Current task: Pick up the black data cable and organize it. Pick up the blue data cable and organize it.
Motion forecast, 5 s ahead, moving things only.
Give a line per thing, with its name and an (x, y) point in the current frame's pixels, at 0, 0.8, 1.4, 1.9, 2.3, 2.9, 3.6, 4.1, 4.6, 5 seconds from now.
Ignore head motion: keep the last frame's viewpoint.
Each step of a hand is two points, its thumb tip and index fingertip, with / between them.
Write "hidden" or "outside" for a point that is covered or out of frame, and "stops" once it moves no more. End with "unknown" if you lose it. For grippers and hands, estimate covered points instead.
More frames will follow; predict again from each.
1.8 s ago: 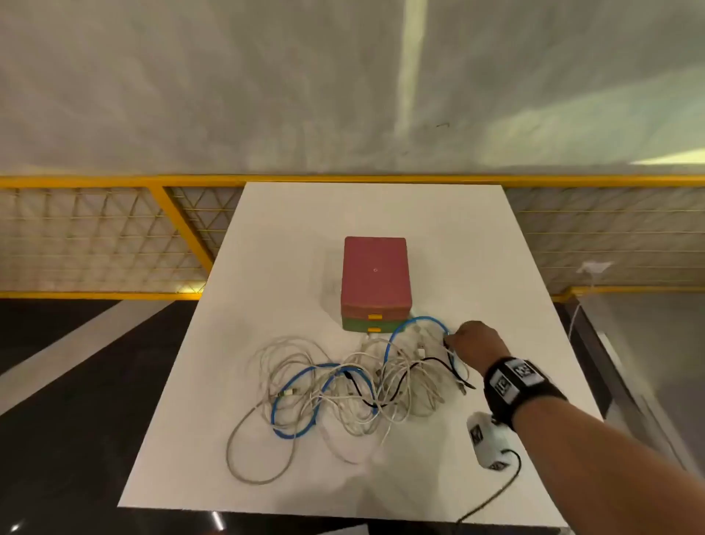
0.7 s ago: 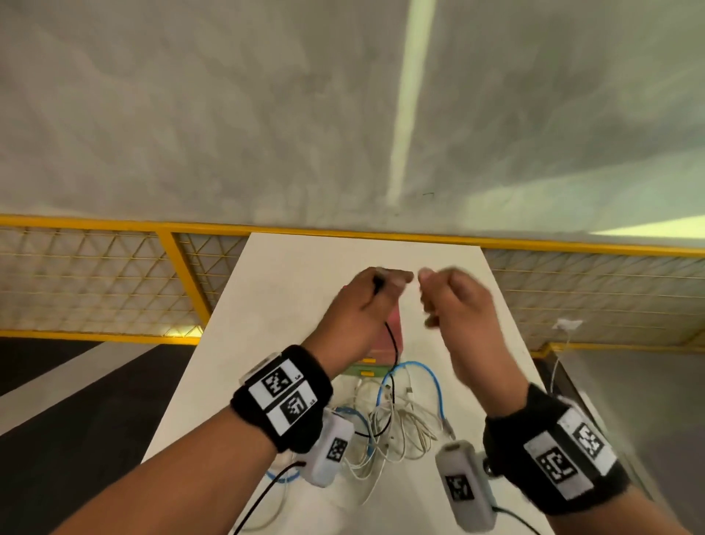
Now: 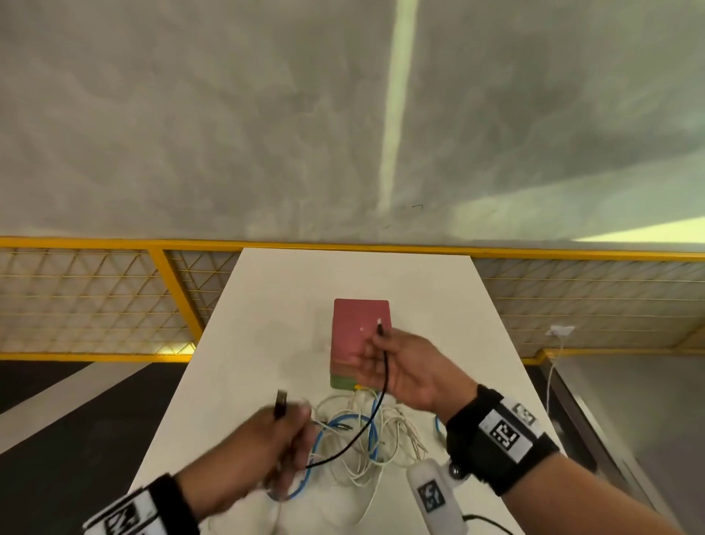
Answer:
black data cable: (355, 439) (340, 466) (333, 416) (354, 390) (331, 446) outside outside (283, 455) (292, 437) (288, 419)
blue data cable: (347, 419) (361, 419) (362, 417) (374, 407) (334, 416) (346, 431) (343, 453) (297, 516) (286, 447) (294, 417)
left hand: (310, 402)/(313, 448) (333, 340)/(370, 361) (353, 294)/(377, 293) (385, 266)/(399, 278) (345, 313)/(352, 353) (299, 408)/(300, 456) outside (312, 306)/(281, 322) (291, 273)/(328, 299) (297, 292)/(330, 315)
right hand: (372, 337)/(366, 339) (439, 441)/(448, 443) (455, 330)/(458, 335) (393, 250)/(389, 254) (367, 314)/(351, 323) (364, 340)/(352, 346) (393, 323)/(389, 321) (350, 486)/(331, 478) (401, 379)/(399, 390) (372, 408)/(370, 411)

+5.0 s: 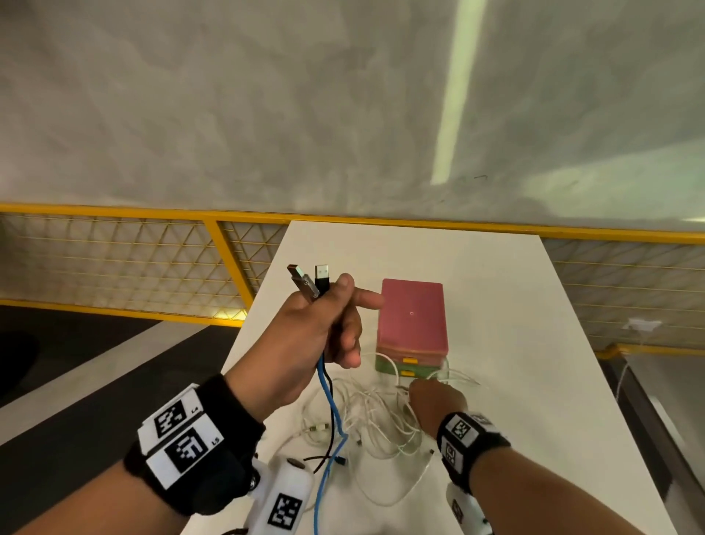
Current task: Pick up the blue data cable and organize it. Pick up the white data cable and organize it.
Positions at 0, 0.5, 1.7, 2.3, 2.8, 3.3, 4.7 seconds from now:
black data cable: (332, 419) (322, 397) (393, 379) (353, 318) (372, 423) (339, 463) outside
blue data cable: (339, 432) (311, 414) (375, 406) (363, 463) (277, 467) (329, 451) outside
bunch of white data cables: (377, 419) (377, 419) (404, 416) (396, 445) (364, 403) (388, 441) (388, 422)
left hand: (346, 277)/(381, 304) (341, 288)/(374, 311) (426, 253)/(443, 241) (384, 309)/(406, 362) (328, 495)/outside (399, 331)/(399, 338) (370, 513)/(353, 506)
right hand: (419, 397)/(416, 400) (420, 411)/(427, 400) (415, 277)/(408, 278) (402, 314)/(399, 328) (402, 334)/(399, 338) (385, 325)/(358, 325) (434, 325)/(419, 323)

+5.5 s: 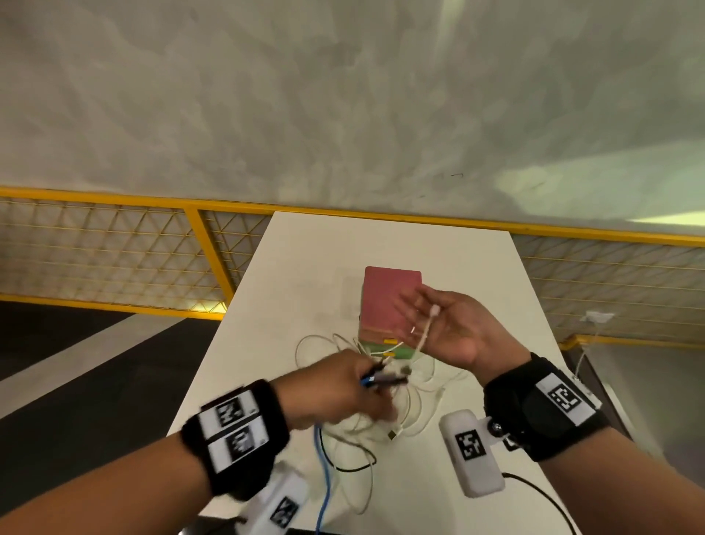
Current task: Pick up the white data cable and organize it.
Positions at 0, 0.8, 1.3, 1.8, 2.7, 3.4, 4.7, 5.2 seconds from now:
black data cable: (342, 469) (349, 394) (347, 380) (380, 374) (371, 402) (333, 453) (382, 421) (364, 488)
blue data cable: (325, 469) (310, 403) (324, 382) (359, 358) (359, 401) (271, 441) (366, 428) (324, 489)
bunch of white data cables: (391, 397) (376, 392) (375, 387) (405, 378) (386, 387) (365, 403) (407, 407) (409, 424)
left hand: (397, 417)/(379, 411) (341, 272)/(372, 306) (352, 257)/(382, 269) (415, 234)/(428, 244) (378, 273)/(389, 302) (339, 332)/(326, 352) (409, 313)/(407, 308) (399, 438)/(391, 424)
right hand: (420, 293)/(417, 291) (388, 368)/(390, 373) (403, 364)/(397, 363) (417, 227)/(413, 216) (383, 274)/(385, 294) (390, 302)/(378, 304) (397, 277)/(368, 285) (427, 325)/(419, 344)

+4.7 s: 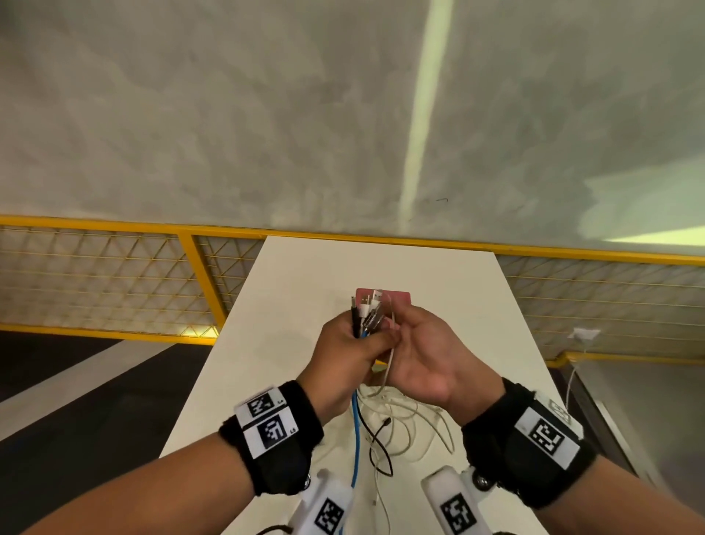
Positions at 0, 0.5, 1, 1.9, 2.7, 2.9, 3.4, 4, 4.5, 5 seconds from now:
black data cable: (372, 439) (356, 509) (344, 410) (366, 409) (372, 403) (368, 403) (368, 457) (353, 457) (360, 520) (326, 473)
blue data cable: (357, 447) (317, 511) (324, 439) (349, 423) (361, 417) (355, 417) (331, 466) (338, 447) (290, 510) (308, 475)
bunch of white data cables: (397, 425) (399, 442) (388, 410) (391, 409) (403, 416) (397, 415) (375, 423) (377, 430) (391, 451) (371, 439)
left hand: (397, 333)/(394, 328) (389, 457)/(382, 442) (353, 302)/(316, 317) (379, 290)/(391, 322) (408, 282)/(415, 294) (391, 281)/(401, 298) (364, 341)/(351, 373) (377, 316)/(370, 340) (374, 459)/(360, 438) (361, 346)/(329, 349)
right hand: (384, 299)/(357, 307) (415, 344)/(407, 363) (455, 502)/(440, 512) (429, 417)/(426, 409) (414, 277)/(401, 267) (409, 274)/(403, 261) (384, 305)/(390, 309) (382, 305)/(356, 312) (410, 310)/(405, 309) (403, 349)/(383, 355)

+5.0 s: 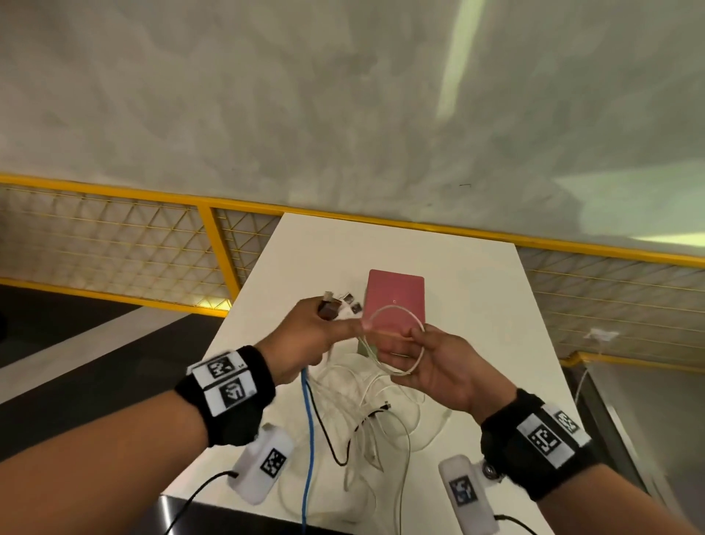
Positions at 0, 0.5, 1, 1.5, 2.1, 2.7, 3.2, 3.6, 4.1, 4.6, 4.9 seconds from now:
black data cable: (328, 441) (343, 449) (336, 408) (362, 394) (376, 389) (387, 396) (371, 390) (372, 405) (362, 438) (355, 395) (362, 398)
blue data cable: (311, 441) (330, 458) (323, 432) (353, 410) (356, 401) (374, 376) (350, 375) (365, 405) (292, 448) (343, 384) (351, 393)
bunch of white data cables: (374, 414) (390, 437) (389, 416) (397, 411) (396, 412) (411, 395) (395, 395) (397, 406) (391, 418) (395, 411) (400, 421)
left hand: (371, 322)/(339, 322) (402, 377)/(410, 367) (387, 316)/(380, 322) (394, 268)/(405, 289) (396, 274)/(407, 296) (419, 269)/(426, 282) (370, 253)/(382, 266) (390, 290)/(399, 312) (364, 390)/(345, 408) (415, 286)/(410, 290) (428, 313)/(420, 293)
right hand: (413, 330)/(393, 334) (401, 331)/(390, 344) (433, 444)/(431, 443) (459, 387)/(446, 376) (442, 394)/(435, 382) (409, 296)/(421, 291) (440, 327)/(442, 322) (403, 329)/(396, 316) (462, 306)/(472, 304) (427, 299)/(410, 290) (414, 300)/(389, 287)

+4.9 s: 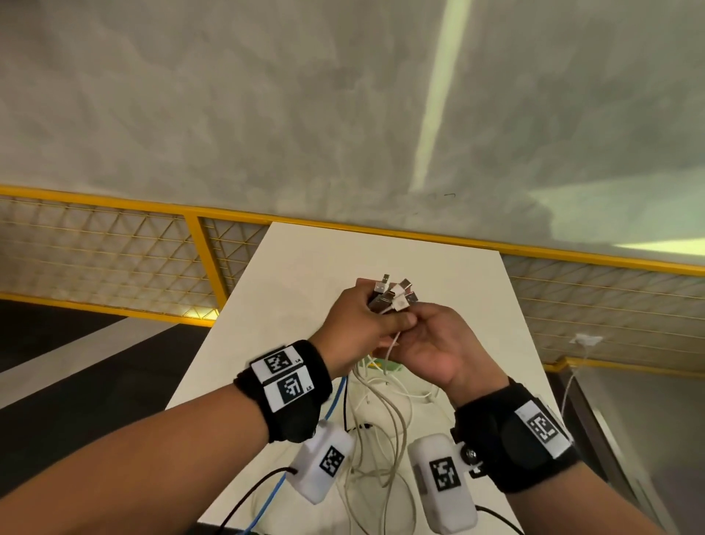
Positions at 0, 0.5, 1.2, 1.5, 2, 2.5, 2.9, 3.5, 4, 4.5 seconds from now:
black data cable: (345, 408) (283, 470) (335, 392) (332, 380) (332, 384) (368, 387) (353, 385) (312, 473) (345, 418) (330, 481)
blue data cable: (334, 403) (236, 475) (318, 376) (314, 370) (321, 375) (363, 383) (343, 375) (241, 437) (337, 410) (287, 472)
bunch of white data cables: (383, 430) (353, 428) (374, 419) (377, 411) (372, 415) (399, 404) (390, 400) (372, 417) (389, 430) (383, 441)
left hand: (410, 321)/(402, 301) (299, 420)/(286, 401) (366, 263)/(363, 273) (348, 238)/(361, 274) (355, 264)/(365, 275) (398, 277)/(415, 284) (354, 252)/(372, 260) (313, 410)/(306, 423) (407, 319)/(405, 302) (379, 436)/(365, 423)
right hand: (397, 309)/(372, 297) (482, 285)/(478, 272) (430, 443)/(414, 442) (456, 397)/(453, 397) (434, 400)/(438, 403) (399, 291)/(396, 289) (442, 302)/(440, 337) (475, 285)/(471, 281) (389, 306)/(363, 297) (426, 267)/(418, 270)

